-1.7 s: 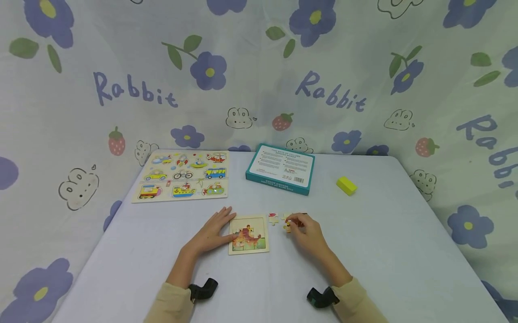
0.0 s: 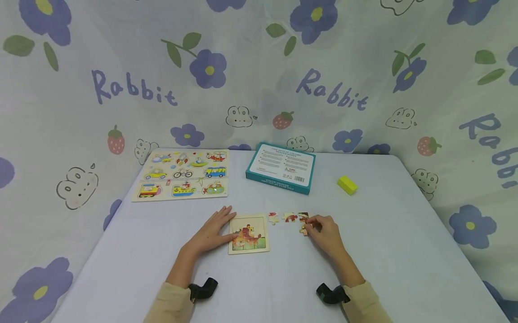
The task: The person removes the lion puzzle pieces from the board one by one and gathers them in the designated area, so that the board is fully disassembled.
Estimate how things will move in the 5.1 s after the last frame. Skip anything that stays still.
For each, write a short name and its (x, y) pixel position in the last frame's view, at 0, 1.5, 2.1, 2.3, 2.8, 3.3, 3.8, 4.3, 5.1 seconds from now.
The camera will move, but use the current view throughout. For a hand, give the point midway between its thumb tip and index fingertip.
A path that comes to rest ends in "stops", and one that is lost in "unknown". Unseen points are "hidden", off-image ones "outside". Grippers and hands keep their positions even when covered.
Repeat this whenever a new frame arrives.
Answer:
right hand: (303, 227) (305, 227) (306, 224) (304, 225) (286, 233) (271, 235) (251, 230) (243, 229) (241, 232)

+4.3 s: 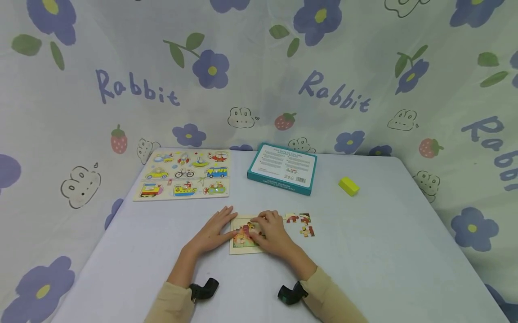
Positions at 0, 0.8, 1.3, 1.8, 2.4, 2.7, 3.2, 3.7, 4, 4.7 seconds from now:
brown lion mane center puzzle piece: (247, 231) (247, 231) (249, 231) (249, 231) (249, 230) (248, 229) (248, 230) (253, 228) (258, 224) (276, 222)
right hand: (244, 229) (242, 232) (242, 232) (241, 233) (241, 232) (240, 232) (243, 230) (249, 223) (254, 220) (274, 220)

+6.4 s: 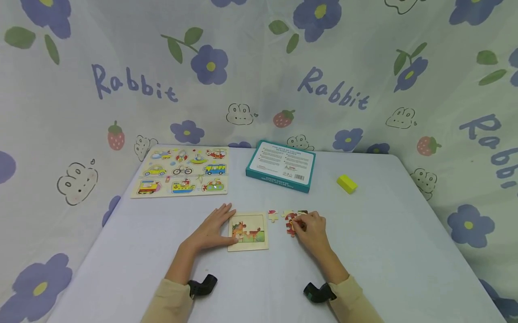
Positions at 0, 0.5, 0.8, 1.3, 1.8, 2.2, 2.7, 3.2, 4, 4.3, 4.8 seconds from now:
right hand: (290, 225) (289, 225) (289, 226) (291, 226) (291, 224) (281, 227) (255, 231) (235, 232) stops

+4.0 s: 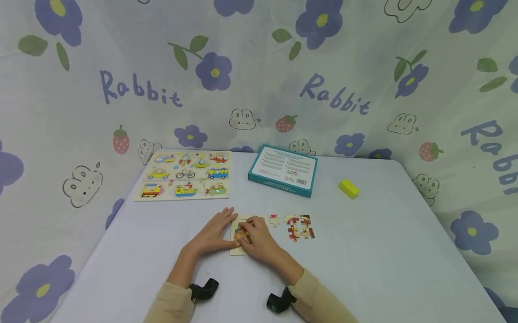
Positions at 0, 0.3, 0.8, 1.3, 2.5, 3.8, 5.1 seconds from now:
orange and green edge puzzle piece: (240, 232) (240, 233) (241, 232) (242, 231) (243, 230) (276, 228) (278, 231)
right hand: (232, 234) (233, 233) (234, 236) (234, 234) (240, 229) (275, 227) (276, 230)

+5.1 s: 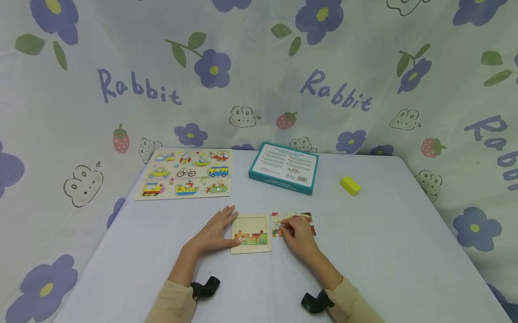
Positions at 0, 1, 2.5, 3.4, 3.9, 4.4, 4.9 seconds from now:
right hand: (277, 228) (279, 229) (254, 237) stops

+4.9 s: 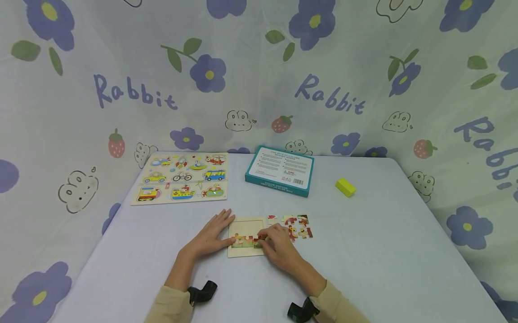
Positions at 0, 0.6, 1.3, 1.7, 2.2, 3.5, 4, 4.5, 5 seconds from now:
green and brown corner puzzle piece: (259, 242) (260, 245) (276, 248) (288, 245) (298, 245) (309, 247) stops
right hand: (254, 242) (256, 245) (272, 246) (285, 242) (295, 243) (307, 247) (309, 247) (306, 246) (298, 245)

